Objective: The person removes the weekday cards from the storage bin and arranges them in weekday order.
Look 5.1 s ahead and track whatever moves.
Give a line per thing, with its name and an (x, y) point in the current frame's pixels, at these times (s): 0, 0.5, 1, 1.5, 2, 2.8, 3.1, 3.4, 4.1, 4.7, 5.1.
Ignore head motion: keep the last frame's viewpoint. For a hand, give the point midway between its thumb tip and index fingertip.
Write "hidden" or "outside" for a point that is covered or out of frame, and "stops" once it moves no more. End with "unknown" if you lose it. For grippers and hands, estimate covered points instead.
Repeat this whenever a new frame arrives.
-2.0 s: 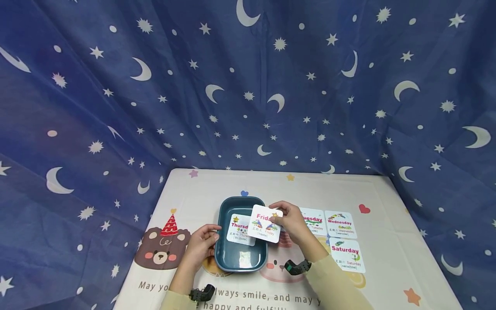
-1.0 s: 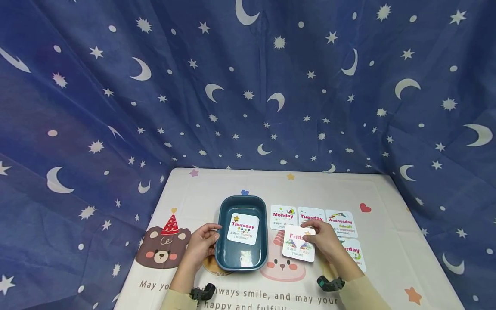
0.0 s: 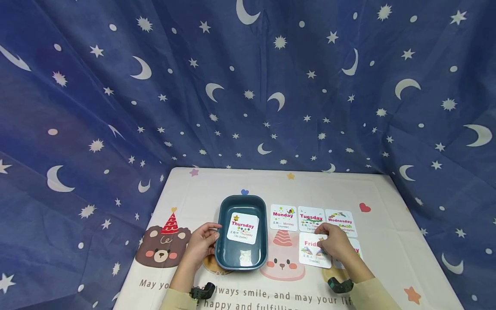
right hand: (317, 240) (316, 240) (315, 240) (316, 240) (318, 236) (307, 228) (299, 224) (290, 221) (271, 216) (254, 210) (246, 208)

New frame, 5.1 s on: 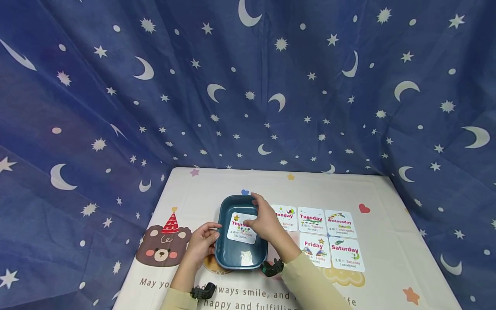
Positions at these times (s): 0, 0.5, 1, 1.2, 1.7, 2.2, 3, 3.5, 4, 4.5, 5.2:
right hand: (247, 207) (235, 208) (232, 213) (233, 215) (238, 220) (240, 220) (236, 222) (237, 219) (236, 219) (237, 215) (237, 214)

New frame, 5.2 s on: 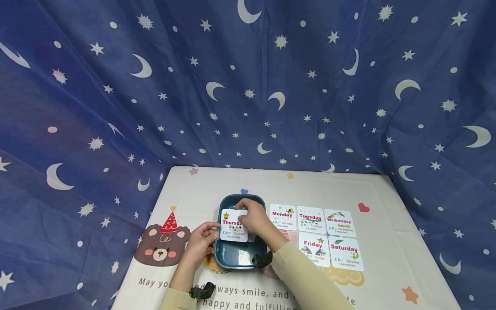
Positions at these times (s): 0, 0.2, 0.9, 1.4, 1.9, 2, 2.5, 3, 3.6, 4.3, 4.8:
Thursday card: (234, 226) (236, 225) (244, 223) (258, 225) (272, 226) (274, 228) (287, 236) (284, 244) stops
right hand: (236, 213) (238, 212) (249, 211) (263, 213) (278, 216) (281, 217) (292, 225) (287, 232) (286, 235) stops

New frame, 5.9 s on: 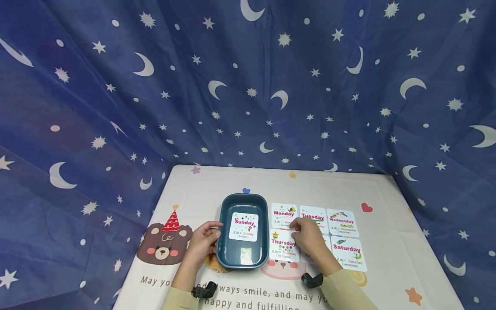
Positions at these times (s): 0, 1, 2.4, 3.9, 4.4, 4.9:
right hand: (291, 232) (283, 216) (245, 210) (238, 222) (238, 223) (238, 226)

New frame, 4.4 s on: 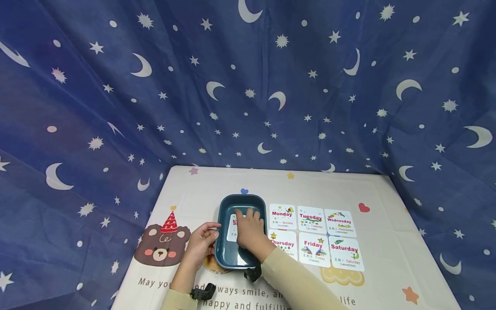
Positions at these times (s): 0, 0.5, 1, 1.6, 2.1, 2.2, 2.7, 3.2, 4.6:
Sunday card: (242, 228) (240, 230) (239, 230) (240, 227) (240, 226) (240, 225) (237, 223) (242, 221) (280, 242)
right hand: (237, 223) (236, 227) (233, 222) (236, 218) (240, 213) (240, 212) (240, 212) (247, 209) (285, 231)

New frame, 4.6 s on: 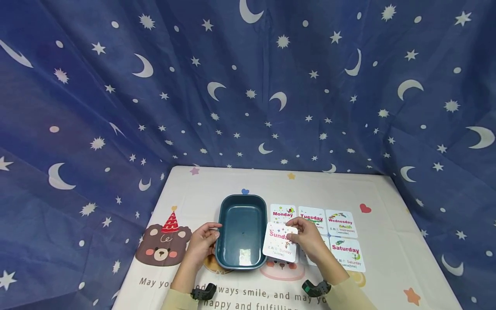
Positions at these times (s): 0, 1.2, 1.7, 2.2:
Sunday card: (281, 242) (285, 271) (283, 274) (284, 281)
right hand: (286, 231) (289, 257) (288, 260) (291, 263)

